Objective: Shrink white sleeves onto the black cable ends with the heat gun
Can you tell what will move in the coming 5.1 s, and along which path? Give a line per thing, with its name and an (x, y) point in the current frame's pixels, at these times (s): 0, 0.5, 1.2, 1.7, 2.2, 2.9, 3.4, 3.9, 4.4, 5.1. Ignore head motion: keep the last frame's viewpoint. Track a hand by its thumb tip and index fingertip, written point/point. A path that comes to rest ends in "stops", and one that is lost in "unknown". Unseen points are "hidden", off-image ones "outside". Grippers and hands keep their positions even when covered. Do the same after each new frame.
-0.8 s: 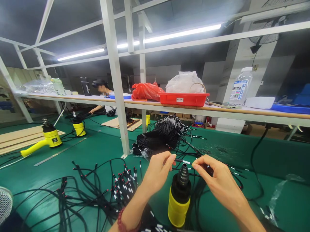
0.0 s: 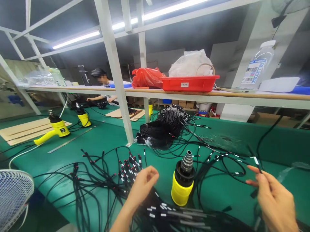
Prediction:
black cable with white sleeve: (258, 169) (266, 172) (225, 176) (225, 176) hidden hidden hidden hidden hidden hidden
black cable with white sleeve: hidden hidden hidden (198, 209) (196, 163) (193, 152) stops
left hand: (160, 174)/(159, 179) (157, 202)/(162, 198) (161, 196)/(163, 201) (205, 212)/(185, 207) (184, 165)/(180, 169) (183, 146)/(176, 158) (182, 146)/(178, 154) (182, 146)/(179, 152) (181, 147)/(179, 151) (180, 143)/(178, 154)
right hand: (256, 174)/(248, 168) (262, 172)/(257, 169) (262, 172)/(258, 166) unknown

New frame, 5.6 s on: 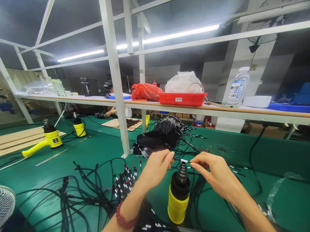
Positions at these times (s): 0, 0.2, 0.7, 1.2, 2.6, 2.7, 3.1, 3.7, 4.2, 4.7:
left hand: (174, 152)/(173, 166) (175, 154)/(173, 166) (175, 153)/(174, 168) (175, 157)/(174, 162) (176, 156)/(173, 161) (175, 153)/(173, 162) (175, 158)/(176, 153) (175, 158)/(176, 156) (174, 160)/(178, 157) (174, 154)/(171, 168)
right hand: (191, 162)/(189, 168) (190, 162)/(190, 168) (191, 161)/(192, 169) (190, 162)/(191, 168) (192, 163)/(193, 174) (192, 162)/(192, 171) (191, 161)/(190, 166) (191, 161)/(191, 170) (192, 162)/(192, 167) (191, 159)/(193, 173)

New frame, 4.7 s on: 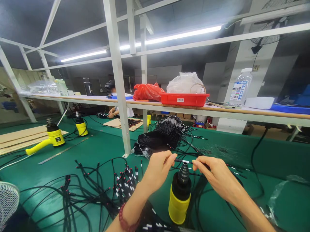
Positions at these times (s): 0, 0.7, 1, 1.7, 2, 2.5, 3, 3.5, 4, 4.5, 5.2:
left hand: (176, 153)/(173, 167) (175, 153)/(174, 170) (177, 157)/(177, 160) (177, 155)/(174, 163) (175, 152)/(175, 165) (178, 154)/(176, 162) (176, 157)/(176, 158) (177, 154)/(173, 169) (175, 152)/(171, 168) (175, 153)/(174, 166) (176, 154)/(174, 163)
right hand: (193, 159)/(195, 173) (192, 159)/(195, 174) (192, 160)/(194, 169) (193, 161)/(195, 170) (194, 162)/(196, 170) (193, 160)/(194, 168) (192, 160)/(193, 166) (194, 158)/(198, 171) (194, 160)/(197, 173) (192, 161)/(197, 172) (191, 161)/(195, 171)

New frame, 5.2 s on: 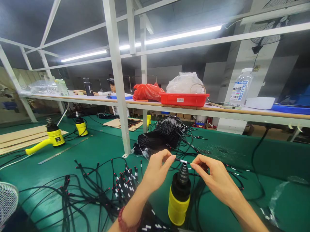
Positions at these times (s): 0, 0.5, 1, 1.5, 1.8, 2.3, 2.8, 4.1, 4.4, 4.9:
left hand: (175, 155)/(173, 164) (174, 157)/(176, 159) (176, 154)/(173, 168) (177, 155)/(174, 170) (178, 154)/(172, 168) (179, 156)/(172, 167) (180, 157)/(174, 165) (176, 154)/(175, 170) (177, 155)/(174, 166) (175, 153)/(175, 163)

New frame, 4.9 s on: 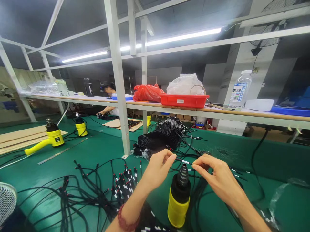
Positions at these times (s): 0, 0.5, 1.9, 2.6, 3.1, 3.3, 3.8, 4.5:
left hand: (176, 154)/(175, 164) (176, 155)/(174, 167) (176, 158)/(175, 163) (176, 156)/(171, 170) (177, 157)/(174, 167) (177, 158)/(176, 164) (177, 157)/(174, 167) (176, 158)/(172, 171)

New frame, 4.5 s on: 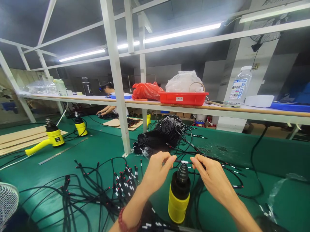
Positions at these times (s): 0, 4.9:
left hand: (175, 156)/(172, 169) (184, 215)/(179, 222)
right hand: (191, 157)/(197, 171) (200, 218)/(198, 226)

